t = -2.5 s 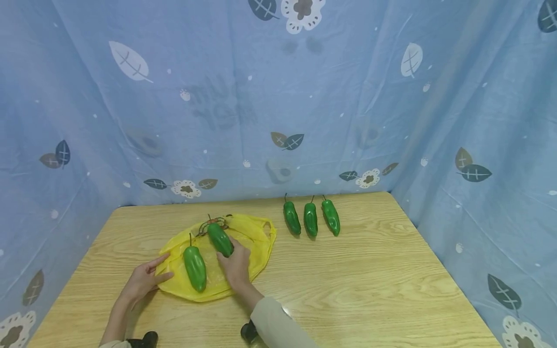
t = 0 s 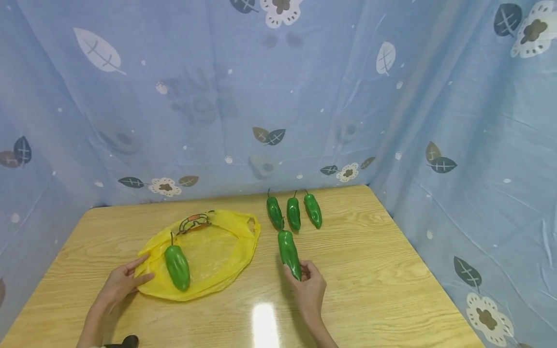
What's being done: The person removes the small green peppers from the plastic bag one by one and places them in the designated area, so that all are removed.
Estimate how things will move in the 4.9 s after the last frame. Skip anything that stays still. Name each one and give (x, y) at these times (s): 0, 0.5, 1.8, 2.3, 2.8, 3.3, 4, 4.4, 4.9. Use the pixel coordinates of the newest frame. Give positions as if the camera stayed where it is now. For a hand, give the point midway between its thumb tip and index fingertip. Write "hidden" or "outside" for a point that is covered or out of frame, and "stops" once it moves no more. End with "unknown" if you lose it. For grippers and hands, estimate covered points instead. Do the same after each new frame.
right hand: (291, 267) (289, 273) (288, 271) (294, 254) (269, 221) (227, 229) (183, 255) (170, 265) (173, 271)

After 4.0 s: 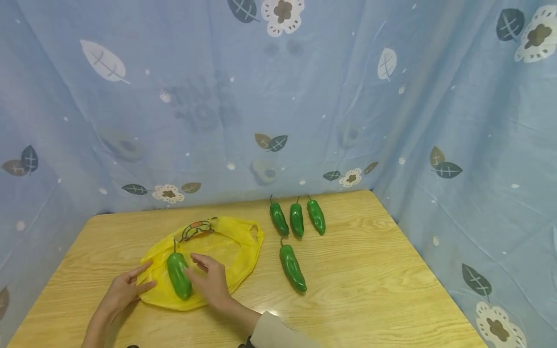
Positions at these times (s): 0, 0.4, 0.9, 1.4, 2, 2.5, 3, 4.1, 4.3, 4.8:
light green pepper: (179, 276) (178, 272) (179, 271) (182, 266) (187, 270) (198, 265) (224, 257) (273, 252) (282, 253) (307, 250)
right hand: (186, 263) (173, 273) (175, 279) (179, 276) (189, 281) (200, 279) (227, 272) (277, 266) (284, 267) (309, 264)

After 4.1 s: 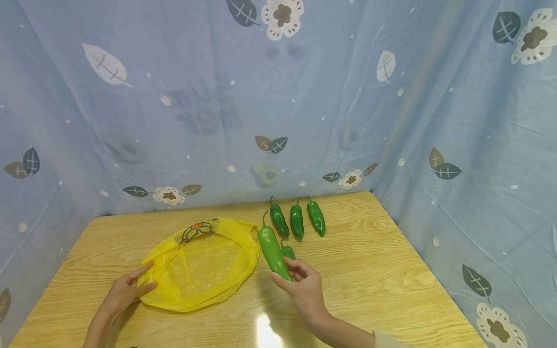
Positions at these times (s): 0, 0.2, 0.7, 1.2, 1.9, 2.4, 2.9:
light green pepper: (273, 253) (282, 254) (307, 252) (318, 256) (323, 261) (315, 263) (313, 263)
right hand: (277, 267) (284, 268) (309, 266) (320, 269) (327, 273) (318, 275) (317, 275)

